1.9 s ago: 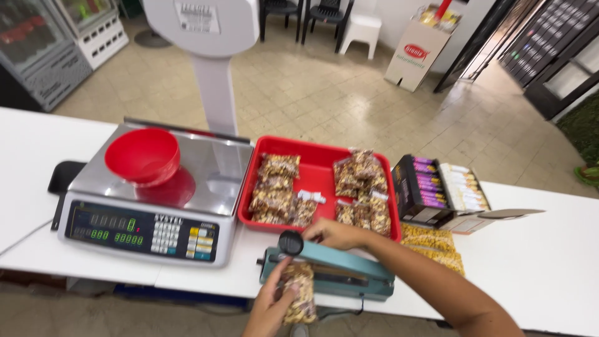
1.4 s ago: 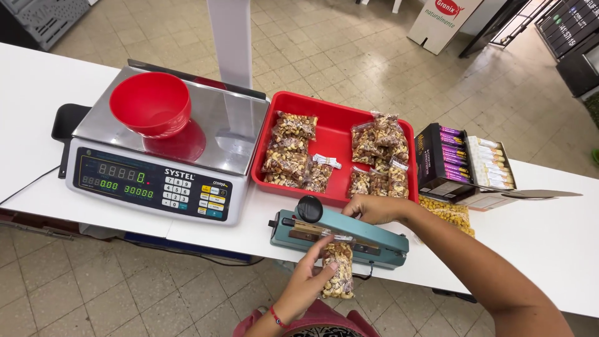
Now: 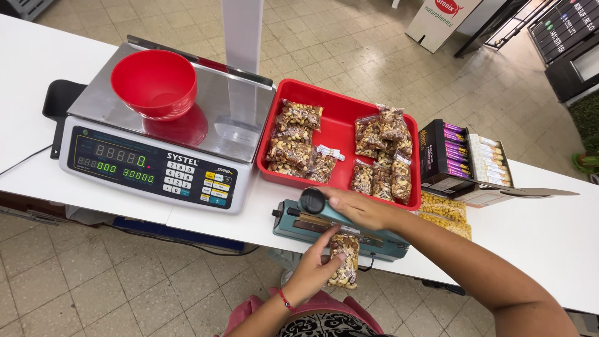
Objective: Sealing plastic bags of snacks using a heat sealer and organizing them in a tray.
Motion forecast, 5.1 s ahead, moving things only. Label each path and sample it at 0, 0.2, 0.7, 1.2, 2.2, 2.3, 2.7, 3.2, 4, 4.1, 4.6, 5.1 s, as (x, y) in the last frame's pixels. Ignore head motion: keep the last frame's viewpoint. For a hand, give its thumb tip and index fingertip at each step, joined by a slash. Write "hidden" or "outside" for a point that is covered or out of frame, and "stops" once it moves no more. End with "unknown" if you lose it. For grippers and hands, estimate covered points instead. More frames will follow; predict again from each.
left hand: (344, 255)/(341, 225) (344, 256)/(341, 227) (344, 260)/(344, 233) (345, 254)/(343, 227) (344, 258)/(342, 232) (344, 258)/(342, 234) (343, 261)/(329, 245) (343, 260)/(331, 244) stops
right hand: (332, 201)/(314, 190) (324, 204)/(310, 191) (315, 205)/(302, 194) (333, 193)/(308, 190) (317, 204)/(304, 196) (314, 202)/(300, 195) (313, 202)/(302, 191) (315, 200)/(303, 190) (320, 199)/(307, 194) (336, 195)/(317, 189) (384, 217)/(384, 223) (335, 227)/(358, 216)

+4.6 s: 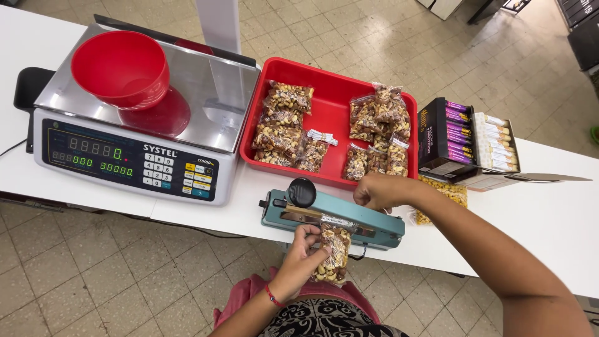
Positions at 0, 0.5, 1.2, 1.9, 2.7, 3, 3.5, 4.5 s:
clear bag of mixed nuts: (333, 251) (334, 254) (335, 253) (342, 249) (354, 91) (347, 106) (338, 105) (338, 105)
clear bag of mixed nuts: (356, 163) (356, 163) (356, 163) (356, 163) (356, 163) (356, 163) (356, 163) (338, 167)
left hand: (329, 248)/(320, 234) (331, 249)/(320, 233) (336, 258)/(327, 229) (335, 248)/(325, 213) (361, 91)/(350, 76) (354, 103)/(337, 91) (294, 85)/(294, 75) (338, 162)/(343, 150)
right hand: (373, 206)/(371, 213) (320, 219)/(344, 206) (358, 198)/(373, 207) (397, 212)/(374, 203) (422, 189)/(409, 185) (405, 177)/(394, 176) (374, 161)/(371, 148) (345, 167)/(347, 155)

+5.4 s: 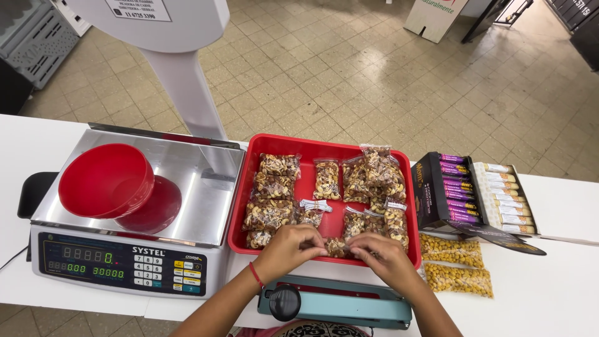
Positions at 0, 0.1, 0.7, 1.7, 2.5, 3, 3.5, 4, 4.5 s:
small white paper label: hidden hidden (320, 204) (313, 206) (304, 205) (332, 222) (359, 240) hidden hidden
left hand: (327, 253)/(324, 250) (326, 253)/(325, 250) (310, 210)/(303, 204) (295, 208)/(294, 207) (287, 203)/(283, 205) (324, 222)/(324, 224) (343, 268)/(340, 245) (352, 251)/(350, 246) (353, 247)/(343, 239)
right hand: (352, 254)/(346, 249) (352, 256)/(347, 251) (333, 214)/(331, 204) (329, 217)/(325, 205) (320, 209)/(317, 204) (337, 226)/(331, 217) (367, 247)/(361, 225) (366, 262)/(357, 262) (355, 251)/(353, 247)

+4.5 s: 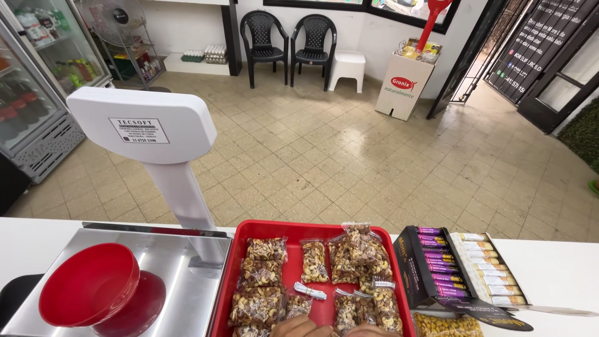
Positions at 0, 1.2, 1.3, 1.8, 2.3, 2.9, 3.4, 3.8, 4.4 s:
left hand: outside/(329, 332) (318, 313)/(322, 312) (321, 313)/(322, 310) (324, 313)/(323, 310) (323, 313)/(323, 308) (321, 312)/(317, 316) (320, 312)/(317, 315) (322, 317)/(322, 309) (320, 314)/(323, 304)
right hand: outside (329, 300)/(324, 288) (330, 305)/(326, 296) (328, 308)/(324, 296) (327, 312)/(320, 301) (327, 318)/(320, 307) (338, 324)/(329, 314) (334, 322)/(328, 316) (335, 319)/(331, 313)

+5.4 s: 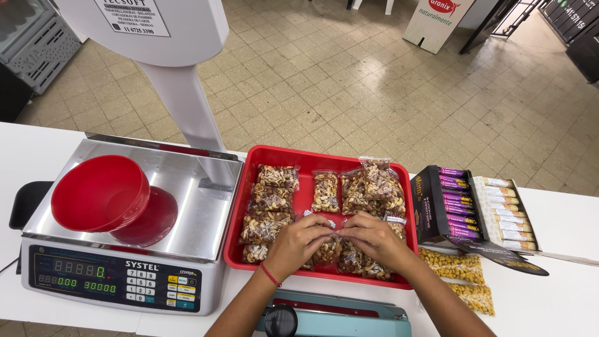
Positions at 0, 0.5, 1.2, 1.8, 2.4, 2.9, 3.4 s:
clear bag of mixed nuts: (328, 249) (328, 248) (329, 246) (327, 242) (216, 331) outside outside
small white paper label: (334, 232) (333, 233) (331, 230) (329, 228) hidden hidden outside
left hand: (328, 238)/(333, 233) (325, 234)/(333, 228) (321, 235)/(331, 230) (304, 237)/(321, 225) (173, 312)/(181, 302) outside outside/(149, 334)
right hand: (345, 236)/(337, 234) (345, 233)/(336, 228) (346, 233)/(338, 231) (345, 237)/(337, 233) (227, 305)/(223, 297) outside (184, 336)/outside

